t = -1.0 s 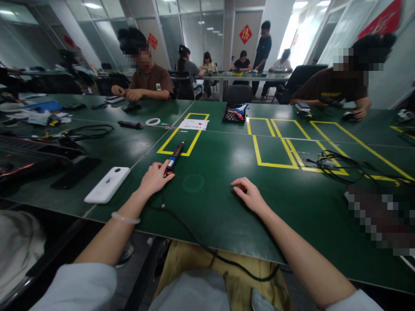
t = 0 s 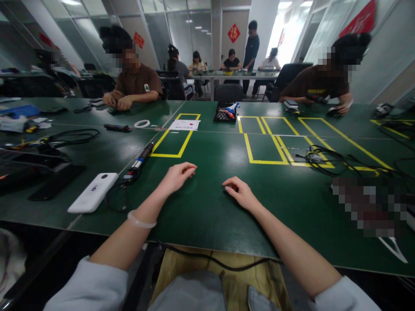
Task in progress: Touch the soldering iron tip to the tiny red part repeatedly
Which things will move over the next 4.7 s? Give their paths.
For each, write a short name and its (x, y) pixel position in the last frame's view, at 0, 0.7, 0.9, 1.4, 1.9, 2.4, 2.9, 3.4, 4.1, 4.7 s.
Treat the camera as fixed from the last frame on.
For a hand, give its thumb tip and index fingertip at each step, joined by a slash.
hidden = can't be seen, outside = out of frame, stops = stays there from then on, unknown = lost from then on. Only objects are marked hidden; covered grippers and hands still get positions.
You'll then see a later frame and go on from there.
black corded soldering tool with blue label: (138, 163) (138, 163) (138, 163) (138, 163) (138, 163) (138, 163) (141, 161) (147, 161) (217, 164) (228, 167)
tiny red part: (193, 174) (224, 185) (223, 185) (223, 186) (223, 186) (224, 184) (223, 187) (222, 187) (229, 182) (227, 182)
left hand: (193, 170)/(195, 169) (223, 181)/(224, 184) (224, 183)/(224, 185) (224, 183)/(223, 184) (224, 190)/(223, 184) (221, 180)/(224, 181) (146, 174)/(137, 166) (153, 177)/(144, 168) (218, 184)/(215, 166) (228, 187)/(226, 169)

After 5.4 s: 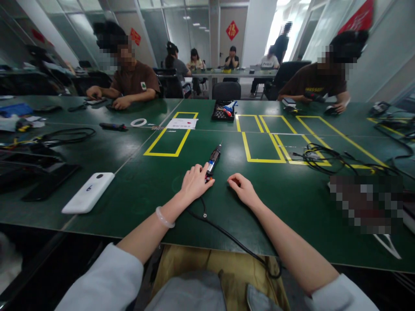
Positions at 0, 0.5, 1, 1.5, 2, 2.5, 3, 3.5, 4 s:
black corded soldering tool with blue label: (212, 163) (156, 160) (140, 160) (139, 162) (139, 162) (139, 162) (139, 162) (140, 157) (142, 161)
tiny red part: (209, 178) (153, 173) (139, 174) (200, 175) (221, 184) stops
left hand: (213, 180)/(208, 164) (157, 173)/(150, 161) (142, 175)/(136, 169) (203, 172)/(206, 170) (221, 179)/(224, 179) (224, 186)/(221, 184) (223, 188)/(222, 181) (165, 167)/(159, 158) (151, 175)/(142, 171)
right hand: (230, 181)/(229, 183) (229, 183)/(227, 186) (228, 183)/(227, 186) (227, 183)/(226, 183) (224, 186)/(224, 183) stops

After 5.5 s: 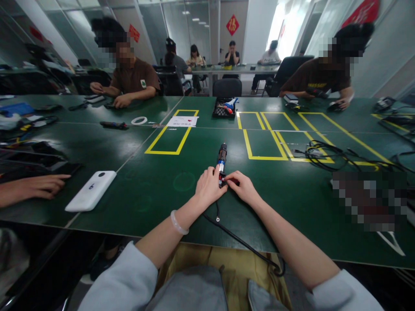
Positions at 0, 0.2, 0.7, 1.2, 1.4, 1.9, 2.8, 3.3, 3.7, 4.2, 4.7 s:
black corded soldering tool with blue label: (221, 163) (221, 161) (195, 160) (146, 155) (145, 154) (145, 156) (145, 156) (145, 156) (145, 155) (163, 156) (217, 163)
tiny red part: (223, 180) (221, 180) (190, 175) (144, 166) (144, 166) (209, 177) (221, 184) (223, 183) (222, 183) (221, 182) (227, 178)
left hand: (227, 185)/(221, 167) (226, 182)/(219, 165) (194, 176)/(189, 161) (150, 166)/(142, 157) (148, 166)/(140, 161) (211, 173)/(214, 170) (222, 184)/(221, 182) (215, 185)/(217, 170) (153, 168)/(142, 157) (168, 172)/(161, 162) (218, 183)/(215, 164)

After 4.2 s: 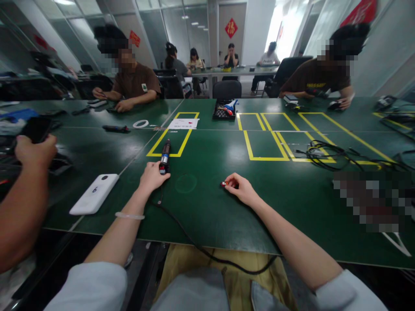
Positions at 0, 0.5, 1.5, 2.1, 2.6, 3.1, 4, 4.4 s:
black corded soldering tool with blue label: (165, 159) (218, 165) (227, 164) (177, 160) (151, 157) stops
tiny red part: (223, 184) (228, 180) (225, 180) (172, 173) (149, 169) (174, 173) (226, 184) (225, 183)
left hand: (170, 174)/(163, 165) (220, 185)/(217, 166) (227, 184)/(224, 166) (177, 173)/(172, 161) (153, 169)/(146, 163) unknown

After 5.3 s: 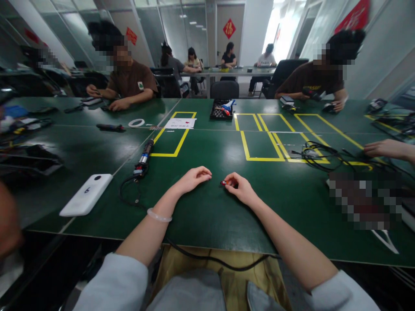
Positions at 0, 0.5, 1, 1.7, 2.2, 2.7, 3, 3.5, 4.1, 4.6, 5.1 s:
black corded soldering tool with blue label: (143, 160) (145, 157) (170, 160) (222, 167) (224, 167) (209, 164) (173, 161) (142, 158) stops
tiny red part: (222, 183) (222, 184) (221, 185) (225, 182) (224, 183) (206, 181) (171, 174) (140, 169) (201, 170) (220, 184) (223, 184)
left hand: (210, 177)/(210, 175) (151, 170)/(144, 160) unknown

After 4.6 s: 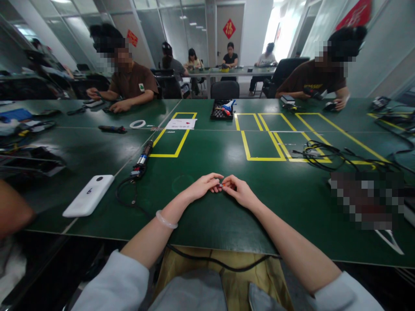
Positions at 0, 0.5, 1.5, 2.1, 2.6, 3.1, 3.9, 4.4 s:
black corded soldering tool with blue label: (142, 160) (142, 160) (145, 158) (167, 161) (220, 167) (222, 166) (179, 161) (137, 163)
tiny red part: (220, 185) (223, 184) (221, 187) (221, 186) (224, 182) (223, 183) (176, 177) (134, 175)
left hand: (221, 181)/(224, 179) (223, 188)/(222, 184) (151, 171)/(142, 160) (173, 176)/(167, 167) (221, 188)/(219, 172) (226, 188)/(221, 170) (182, 177)/(174, 164) (140, 175)/(131, 167)

